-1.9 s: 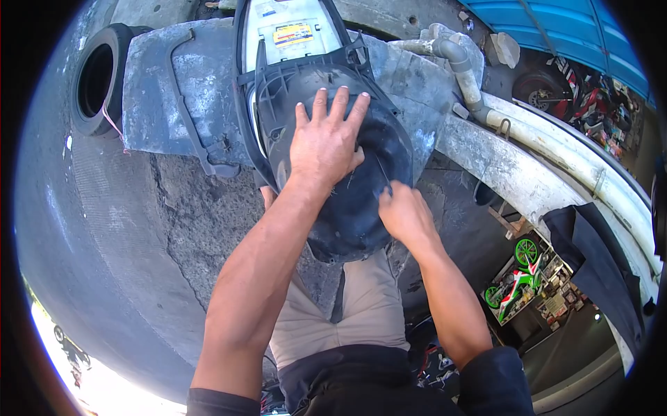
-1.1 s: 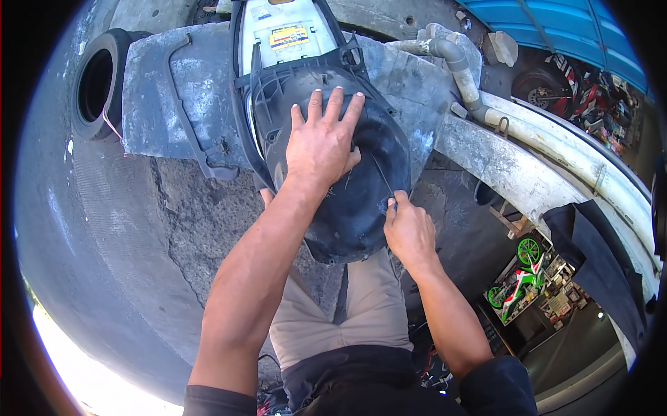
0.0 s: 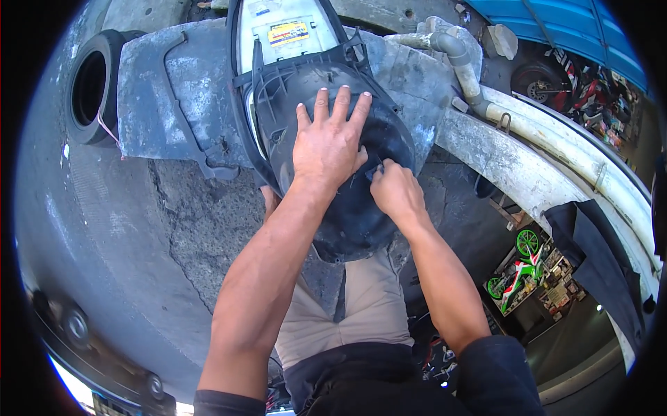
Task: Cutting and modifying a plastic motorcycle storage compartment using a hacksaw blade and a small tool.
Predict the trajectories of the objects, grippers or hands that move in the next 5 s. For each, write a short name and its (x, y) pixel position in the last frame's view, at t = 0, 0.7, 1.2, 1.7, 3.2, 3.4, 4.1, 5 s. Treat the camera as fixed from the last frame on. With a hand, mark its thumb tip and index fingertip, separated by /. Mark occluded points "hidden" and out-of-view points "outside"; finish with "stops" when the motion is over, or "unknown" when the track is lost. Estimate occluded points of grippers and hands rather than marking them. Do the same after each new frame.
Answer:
hacksaw blade with wrapped handle: (377, 166) (381, 168) (379, 170) (376, 175) (375, 176) (376, 180) (383, 177) (380, 176)
right hand: (380, 179)/(386, 180) (382, 186)/(386, 190) (382, 186)/(386, 188) (380, 190)/(384, 192) (380, 188)/(385, 189) (377, 192)/(383, 195) (390, 195)/(395, 199) (382, 183)/(386, 188)

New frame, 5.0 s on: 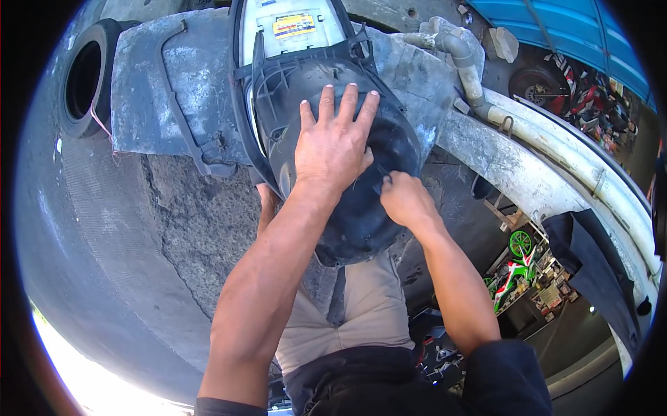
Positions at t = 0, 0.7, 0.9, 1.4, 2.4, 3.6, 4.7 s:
hacksaw blade with wrapped handle: (384, 177) (381, 188) (378, 192) (380, 189) (375, 189) (370, 181) (375, 193)
right hand: (386, 184)/(389, 189) (384, 192)/(389, 196) (384, 202)/(388, 205) (390, 203)/(394, 207) (381, 196)/(384, 199) (373, 184)/(376, 188) (377, 203)/(379, 206)

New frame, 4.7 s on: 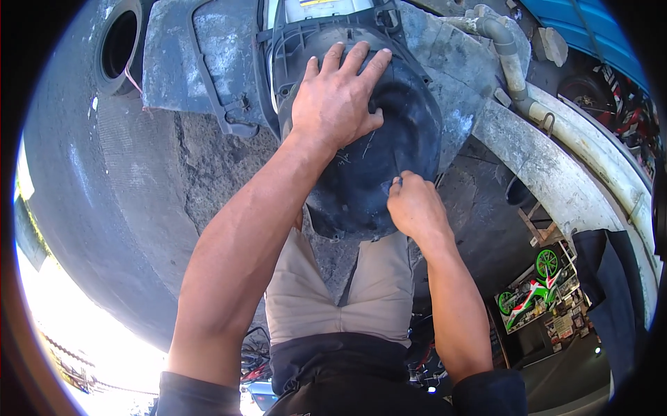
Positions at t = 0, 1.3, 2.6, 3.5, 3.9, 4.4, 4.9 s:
hacksaw blade with wrapped handle: (396, 167) (438, 214) (383, 146) (341, 172) (325, 177) (320, 184) (321, 168)
left hand: (374, 104)/(388, 48) (378, 105)/(386, 49) (286, 192)/(271, 174) (271, 187)/(261, 174) (288, 175)/(265, 163) (290, 171)/(270, 156) (300, 170)/(282, 153)
right hand: (395, 178)/(399, 183) (459, 270)/(458, 277) (441, 199)/(444, 190) (410, 211)/(421, 200) (361, 195)/(371, 184) (356, 214)/(364, 195) (333, 181)/(347, 159)

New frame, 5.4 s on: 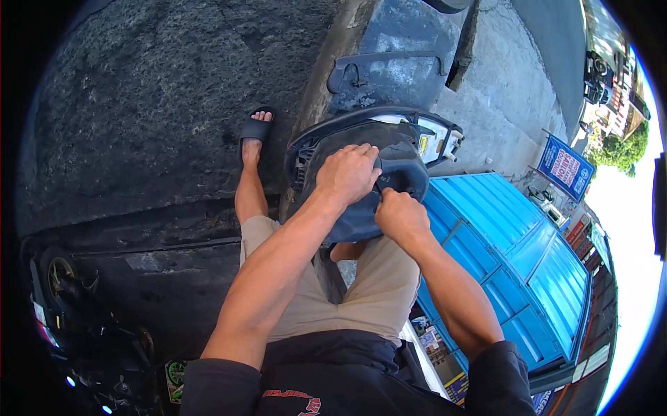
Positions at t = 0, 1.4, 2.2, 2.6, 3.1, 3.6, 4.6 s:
right hand: (388, 199)/(391, 198) (381, 203)/(385, 200) (385, 202)/(389, 202) (380, 201)/(384, 201) (381, 205)/(387, 205) (387, 202)/(391, 205) (371, 197)/(377, 202)

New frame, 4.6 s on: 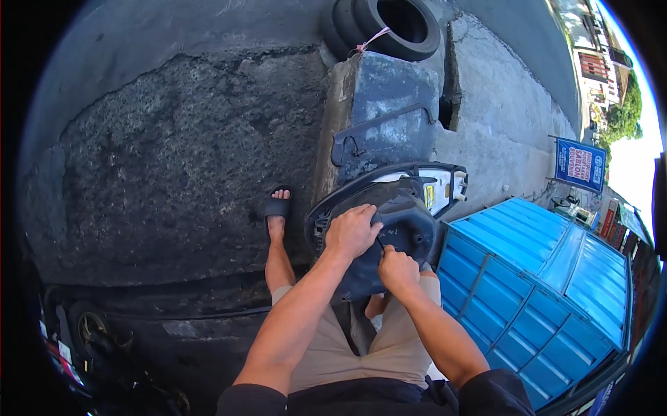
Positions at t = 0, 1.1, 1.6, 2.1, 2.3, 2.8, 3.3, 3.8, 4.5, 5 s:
right hand: (384, 254)/(391, 257) (387, 261)/(393, 261) (383, 263)/(387, 261) (381, 261)/(383, 262) (379, 259)/(381, 258) (380, 258)/(383, 257) (380, 276)/(384, 274) (388, 259)/(392, 261) stops

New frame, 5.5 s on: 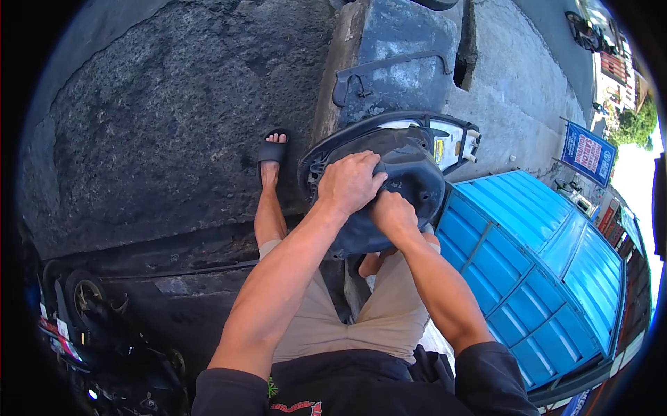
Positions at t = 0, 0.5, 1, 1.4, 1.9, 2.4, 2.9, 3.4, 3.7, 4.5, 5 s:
hacksaw blade with wrapped handle: (378, 192) (382, 192) (382, 196) (380, 204) (380, 199) (373, 205) (377, 196) (378, 201) (377, 201) (378, 210) (380, 201)
right hand: (379, 209)/(383, 207) (381, 211)/(385, 209) (382, 211)/(386, 211) (384, 221)/(390, 223) (384, 213)/(389, 212) (377, 221)/(382, 220) (380, 212)/(384, 211) (379, 211)/(385, 209) (378, 219)/(383, 216) (381, 221)/(386, 220) (380, 213)/(384, 213)

